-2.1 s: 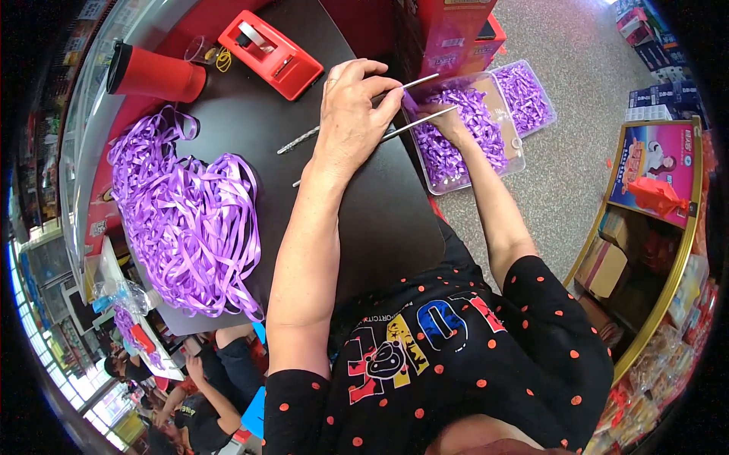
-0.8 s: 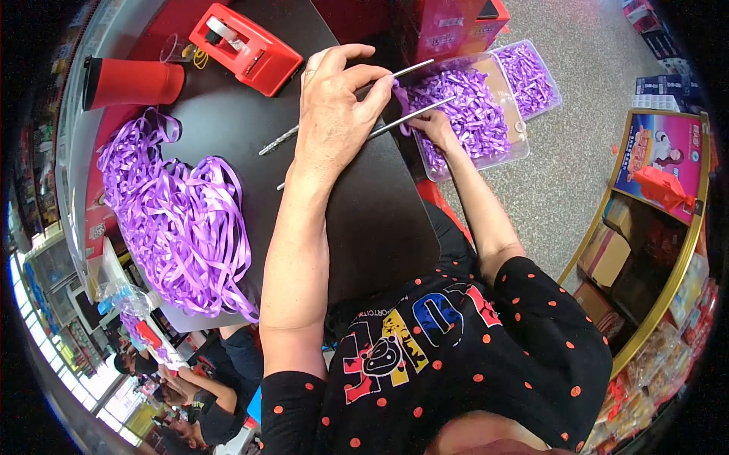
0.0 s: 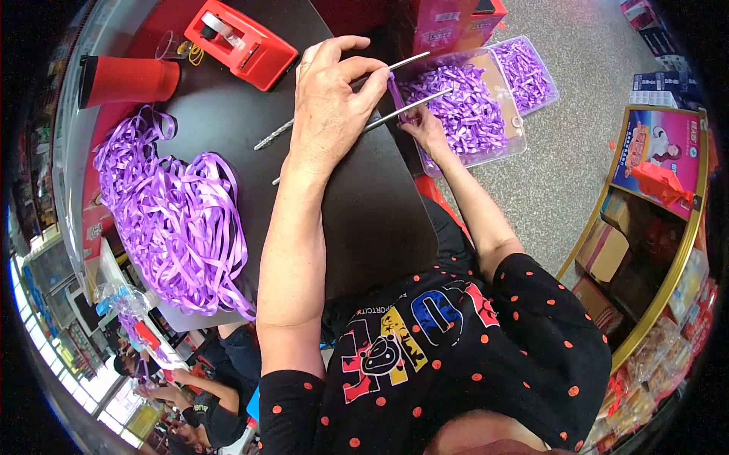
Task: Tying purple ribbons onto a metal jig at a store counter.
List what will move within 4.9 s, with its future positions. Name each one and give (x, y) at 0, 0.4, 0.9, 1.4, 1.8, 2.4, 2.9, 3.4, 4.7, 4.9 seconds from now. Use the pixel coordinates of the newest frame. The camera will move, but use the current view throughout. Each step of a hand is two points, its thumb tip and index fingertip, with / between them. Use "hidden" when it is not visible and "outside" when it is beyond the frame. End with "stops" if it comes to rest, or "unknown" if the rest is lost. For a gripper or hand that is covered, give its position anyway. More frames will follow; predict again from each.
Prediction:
purple satin ribbon: (396, 98) (412, 120) (439, 157) (458, 172) (480, 167) (465, 207) (371, 20) (386, 33) (421, 134) (409, 116)
left hand: (383, 75)/(380, 67) (386, 68)/(380, 57) (391, 58)/(388, 52) (393, 55)/(390, 48) (395, 56)/(393, 50) (399, 60)/(395, 53) (391, 61)/(390, 54) (384, 73)/(383, 59) (382, 72)/(388, 55) (386, 72)/(392, 54)
right hand: (403, 126)/(411, 118) (430, 164)/(428, 157) (462, 250)/(465, 244) (495, 277)/(496, 272) (532, 335)/(537, 363) (502, 368)/(499, 343) unknown

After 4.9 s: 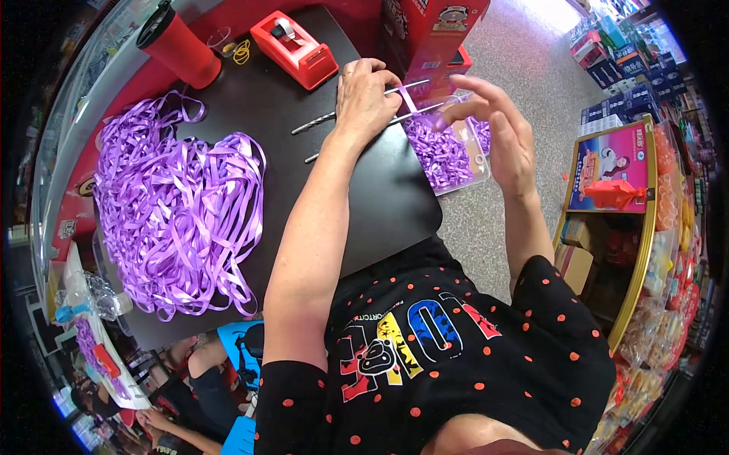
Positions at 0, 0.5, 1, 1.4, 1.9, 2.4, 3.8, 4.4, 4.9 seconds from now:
purple satin ribbon: (417, 115) (424, 139) (428, 133) (407, 77) (408, 104) (407, 106) (409, 104) (412, 99) (411, 97)
small piece of clear tape: hidden hidden hidden hidden hidden hidden hidden (302, 29) (323, 47)
left hand: (391, 96)/(395, 85) (392, 95)/(395, 86) (392, 96)/(395, 85) (394, 96)/(395, 86) (378, 82)/(372, 68) (368, 69)/(378, 64) (400, 112)/(425, 111) (406, 104)/(437, 99) (404, 103)/(435, 100)
right hand: (489, 112)/(455, 81) (466, 193)/(457, 168) (497, 176)/(479, 150) (441, 6)/outside (413, 60)/(392, 64) (439, 120)/(428, 119) (326, 27)/(326, 27) (303, 27)/(313, 32) (329, 42)/(338, 49)

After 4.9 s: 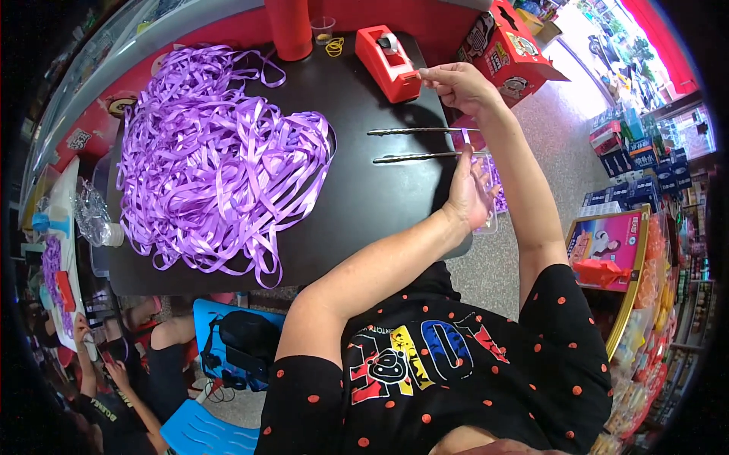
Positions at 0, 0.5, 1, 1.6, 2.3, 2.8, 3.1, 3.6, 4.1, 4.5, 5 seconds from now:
small piece of clear tape: (415, 73) (415, 80) (482, 148) (488, 170) (493, 179) (465, 138) (464, 139) (464, 140) (463, 141) (459, 142) (456, 147)
left hand: (465, 142)/(481, 149) (464, 141)/(486, 144) (480, 153)/(484, 150) (488, 170)/(475, 150) (488, 170)/(470, 147) (491, 174)/(477, 149) (490, 174)/(477, 150) (491, 178)/(476, 149) stops
right hand: (422, 70)/(425, 80) (417, 79)/(420, 85) (492, 142)/(486, 147) (492, 176)/(487, 181) (502, 184)/(497, 180) (469, 141)/(470, 147) (467, 139)/(469, 143) (467, 140)/(472, 140) (466, 142)/(470, 141) (462, 140)/(469, 135) (457, 146)/(443, 140)

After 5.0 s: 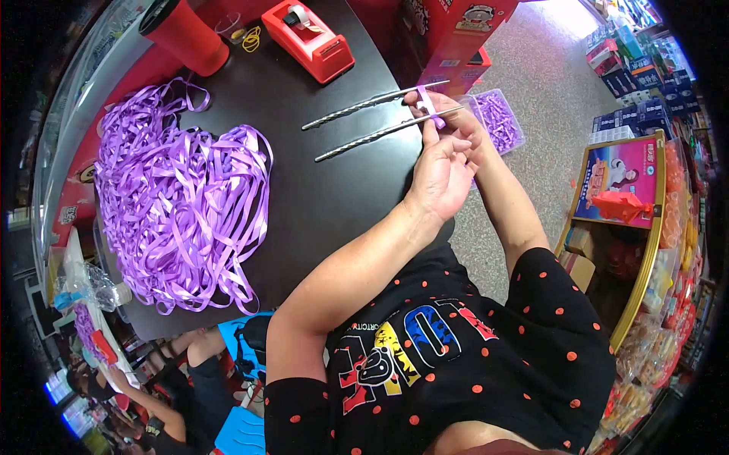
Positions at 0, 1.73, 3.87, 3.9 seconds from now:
purple satin ribbon: (428, 106) (429, 105) (485, 96) (484, 96)
left hand: (466, 144)/(447, 109) (462, 143)/(444, 112) (384, 246)/(388, 202) (360, 254)/(360, 222)
right hand: (423, 105)/(407, 99) (432, 100)/(425, 103) (476, 84)/(474, 84) (481, 87)/(481, 87)

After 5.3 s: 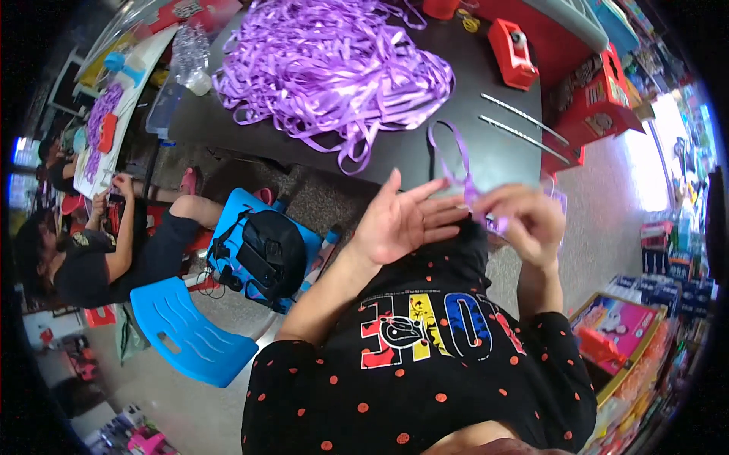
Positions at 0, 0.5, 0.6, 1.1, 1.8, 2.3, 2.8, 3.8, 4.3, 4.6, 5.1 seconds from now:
purple satin ribbon: (465, 176) (478, 228) (487, 231) (507, 230) (486, 149) (527, 174) (591, 249) (541, 143) (540, 141) (539, 145) (522, 159)
left hand: (397, 169)/(452, 181) (454, 157)/(474, 152) (457, 147)/(475, 145) (475, 158)/(504, 138) (462, 128)/(467, 117) (557, 225)/(556, 220) (604, 222)/(599, 223) (548, 130)/(546, 127) stops
right hand: (495, 221)/(497, 213) (502, 290)/(503, 286) (505, 285)/(505, 282) (553, 254)/(551, 247) (499, 204)/(507, 190) (563, 234)/(560, 224) (602, 238)/(596, 230) (544, 141)/(534, 139) (543, 141)/(539, 132) (538, 145)/(533, 139) (505, 184)/(505, 183)

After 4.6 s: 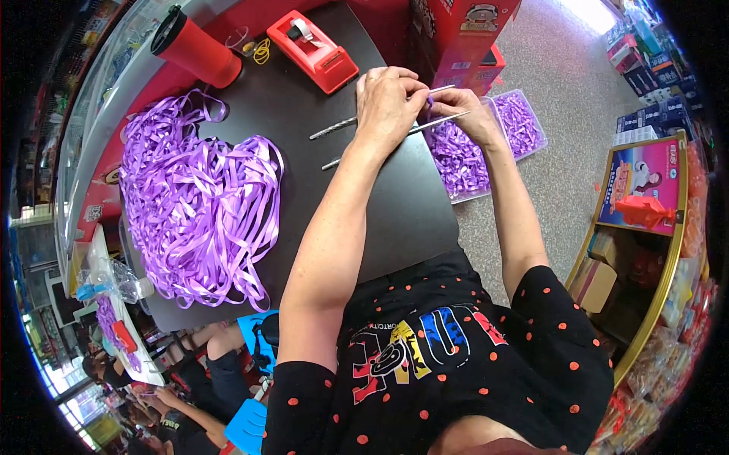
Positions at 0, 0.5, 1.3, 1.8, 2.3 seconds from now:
purple satin ribbon: (429, 107) (431, 123) (432, 122) (425, 134) (437, 151)
right hand: (429, 105)/(421, 100) (439, 150)/(439, 147) (446, 148)/(446, 145) (433, 173)/(436, 169) (450, 222)/(451, 213)

